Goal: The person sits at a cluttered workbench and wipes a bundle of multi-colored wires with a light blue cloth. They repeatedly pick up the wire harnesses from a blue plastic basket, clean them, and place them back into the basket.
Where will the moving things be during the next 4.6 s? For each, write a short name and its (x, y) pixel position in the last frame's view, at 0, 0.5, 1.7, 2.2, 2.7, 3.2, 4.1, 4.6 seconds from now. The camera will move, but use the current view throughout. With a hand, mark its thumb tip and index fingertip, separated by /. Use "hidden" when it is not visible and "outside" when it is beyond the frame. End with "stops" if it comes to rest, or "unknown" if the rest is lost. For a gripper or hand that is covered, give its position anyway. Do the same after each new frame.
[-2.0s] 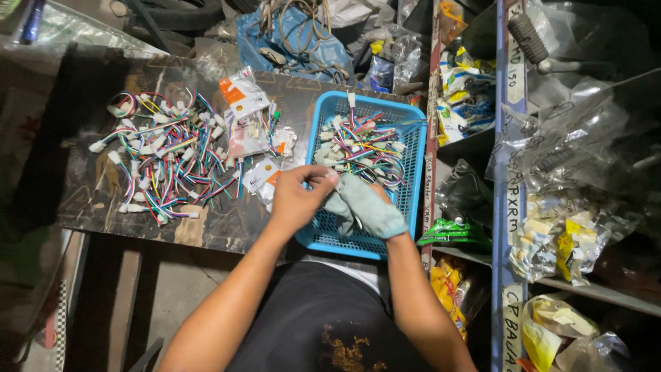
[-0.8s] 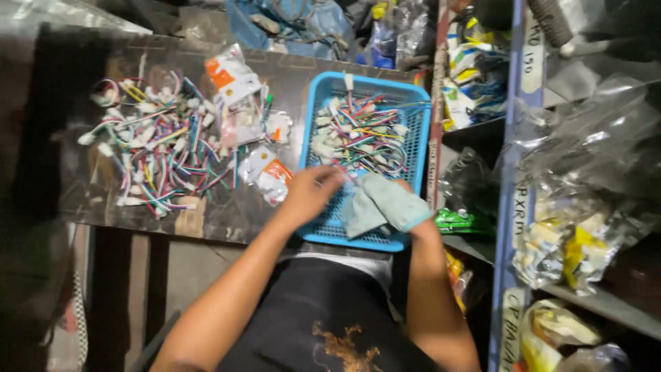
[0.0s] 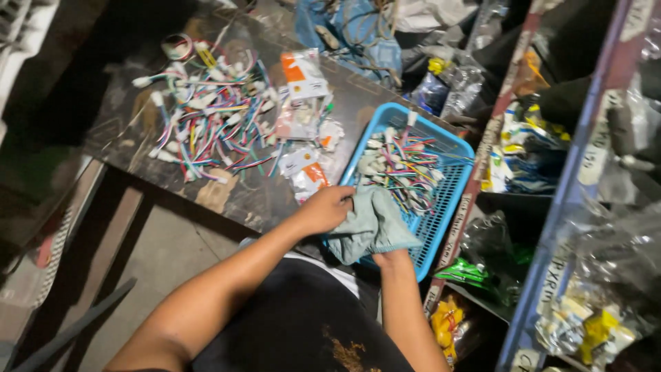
light blue cloth: (372, 222) (308, 201) (419, 202) (425, 209) (414, 205) (409, 203) (418, 194) (401, 205)
multi-colored wire harness with white connectors: hidden hidden (397, 202) (394, 200) (392, 198) (386, 201) (384, 183) (377, 197)
left hand: (350, 204)/(358, 201) (268, 172)/(271, 158) (391, 179)/(393, 166) (416, 174)/(411, 167) (401, 167)/(393, 167) (402, 166)/(400, 164) (383, 146)/(377, 155) (391, 169)/(388, 166)
right hand: (344, 233)/(341, 234) (293, 205)/(292, 206) (396, 191)/(392, 186) (406, 189)/(401, 186) (395, 185)/(395, 188) (395, 186)/(393, 193) (400, 175)/(397, 163) (386, 187)/(384, 180)

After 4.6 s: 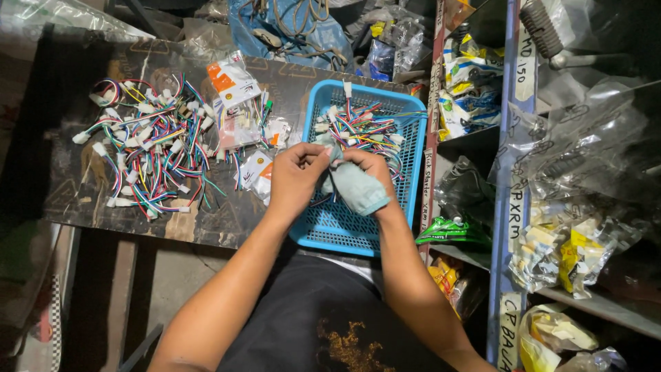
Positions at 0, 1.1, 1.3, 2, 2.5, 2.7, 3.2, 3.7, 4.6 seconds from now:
light blue cloth: (356, 186) (349, 187) (348, 188) (328, 193) (325, 193) (323, 183) (338, 164) (344, 176) (364, 205)
multi-colored wire harness with white connectors: (328, 186) (321, 178) (322, 179) (296, 153) (326, 150) (308, 155) (307, 157) (335, 160) (340, 165)
left hand: (331, 155)/(329, 152) (324, 153)/(323, 153) (323, 154)/(321, 153) (272, 129)/(288, 134) (331, 148)/(325, 148) (303, 141)/(317, 153) (300, 143)/(310, 146) (337, 154)/(335, 168) (326, 151)/(317, 137)
right hand: (336, 173)/(331, 166) (329, 166)/(326, 169) (328, 167)/(326, 170) (315, 176)/(318, 183) (323, 158)/(322, 157) (320, 165)/(322, 179) (358, 137)/(352, 142) (349, 147)/(343, 147) (352, 182)/(351, 181)

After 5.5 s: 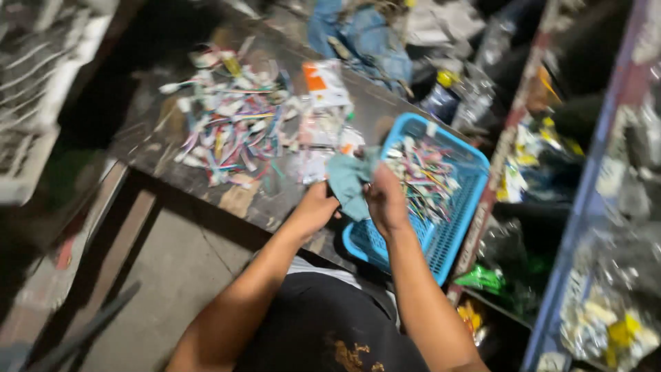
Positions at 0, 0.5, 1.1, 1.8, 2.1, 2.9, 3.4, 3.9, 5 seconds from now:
light blue cloth: (350, 181) (268, 182) (271, 190) (396, 164) (406, 161) (358, 205) (407, 169) (401, 163) (395, 169)
multi-colored wire harness with white connectors: hidden (223, 173) (238, 167) (363, 152) (383, 172) (355, 182) (373, 196) (376, 191) (381, 186)
left hand: (352, 196)/(354, 191) (249, 183)/(241, 182) (256, 173)/(260, 172) (374, 177)/(376, 192) (384, 180)/(380, 206) (361, 162)/(363, 160) (388, 178)/(388, 179) (386, 169)/(388, 166) (385, 162)/(384, 166)
right hand: (382, 162)/(369, 157) (278, 188)/(272, 156) (265, 194)/(266, 184) (399, 160)/(384, 155) (398, 158)/(398, 148) (352, 213)/(346, 206) (384, 171)/(395, 158) (378, 161)/(389, 154) (381, 173)/(386, 150)

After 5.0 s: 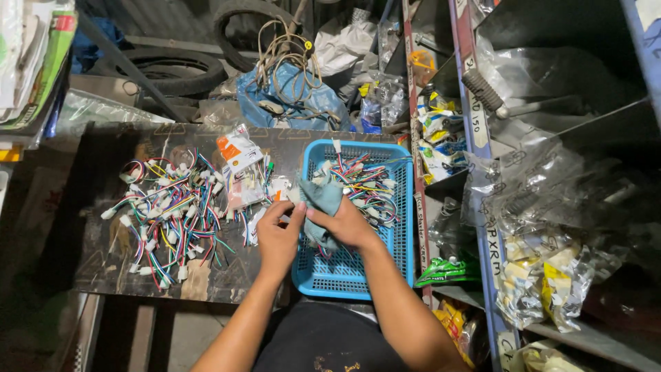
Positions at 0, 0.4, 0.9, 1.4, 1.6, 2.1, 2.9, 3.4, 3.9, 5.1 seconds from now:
light blue cloth: (321, 207) (315, 223) (301, 225) (313, 233) (310, 223) (303, 211) (296, 229) (303, 230) (299, 235) (288, 238)
multi-colored wire harness with white connectors: (313, 227) (301, 227) (290, 222) (275, 224) (270, 224) (281, 225) (278, 232) (282, 227) (272, 235) (285, 259)
left hand: (302, 206)/(304, 210) (286, 207)/(295, 215) (274, 220)/(288, 212) (248, 206)/(265, 204) (244, 210)/(254, 205) (291, 225)/(282, 217) (283, 229)/(282, 231) (285, 226)/(289, 232) (281, 240)/(283, 242) (282, 232)/(288, 227)
right hand: (305, 217)/(309, 192) (296, 224)/(295, 218) (293, 245)/(284, 232) (312, 248)/(309, 240) (314, 239)/(301, 233) (275, 221)/(276, 219) (300, 240)/(290, 236) (292, 235)/(290, 230) (304, 245)/(294, 234) (294, 249)/(284, 242)

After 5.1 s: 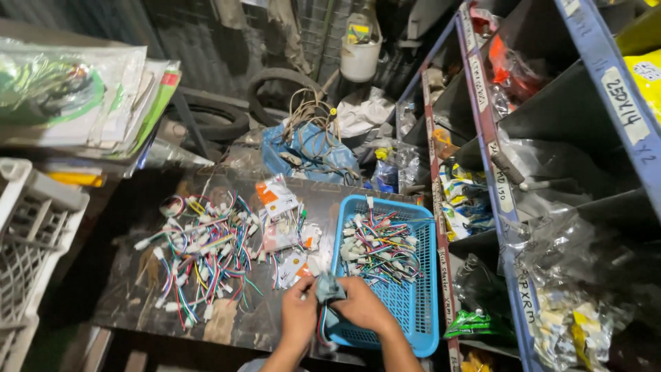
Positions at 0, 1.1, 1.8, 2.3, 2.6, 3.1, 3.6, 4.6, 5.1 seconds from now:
light blue cloth: (328, 295) (341, 265) (359, 289) (371, 298) (354, 296) (367, 272) (365, 309) (380, 302) (384, 303)
multi-colored wire harness with white connectors: (321, 315) (320, 267) (346, 275) (339, 275) (336, 272) (318, 259) (334, 261) (368, 292) (365, 293)
left hand: (316, 288)/(321, 283) (321, 273)/(319, 276) (346, 283)/(345, 283) (324, 267)/(325, 268) (343, 277)/(344, 279) (291, 245)/(284, 237) (312, 248)/(303, 246) (341, 256)/(347, 258) (350, 261)/(353, 251)
right hand: (335, 305)/(324, 298) (338, 270)/(323, 277) (358, 288)/(356, 274) (369, 298)/(367, 294) (352, 293)/(350, 283) (372, 267)/(369, 265) (385, 271)/(366, 280) (405, 256)/(386, 263) (389, 256)/(376, 281)

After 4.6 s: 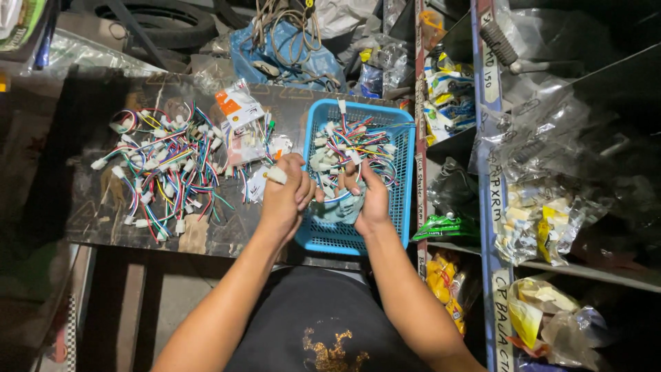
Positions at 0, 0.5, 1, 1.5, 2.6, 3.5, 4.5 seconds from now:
light blue cloth: (340, 207) (341, 207) (342, 221) (344, 219) (346, 220) (348, 221) (349, 210)
left hand: (291, 159)/(300, 162) (309, 167)/(313, 156) (316, 179)/(324, 169) (316, 181)/(322, 173) (317, 184)/(325, 177) (323, 189)/(326, 180) (313, 185)/(319, 177)
right hand: (369, 159)/(347, 168) (347, 158)/(335, 185) (344, 169)/(350, 198) (344, 170)/(355, 199) (350, 174)/(361, 203) (344, 174)/(355, 205) (331, 183)/(330, 175)

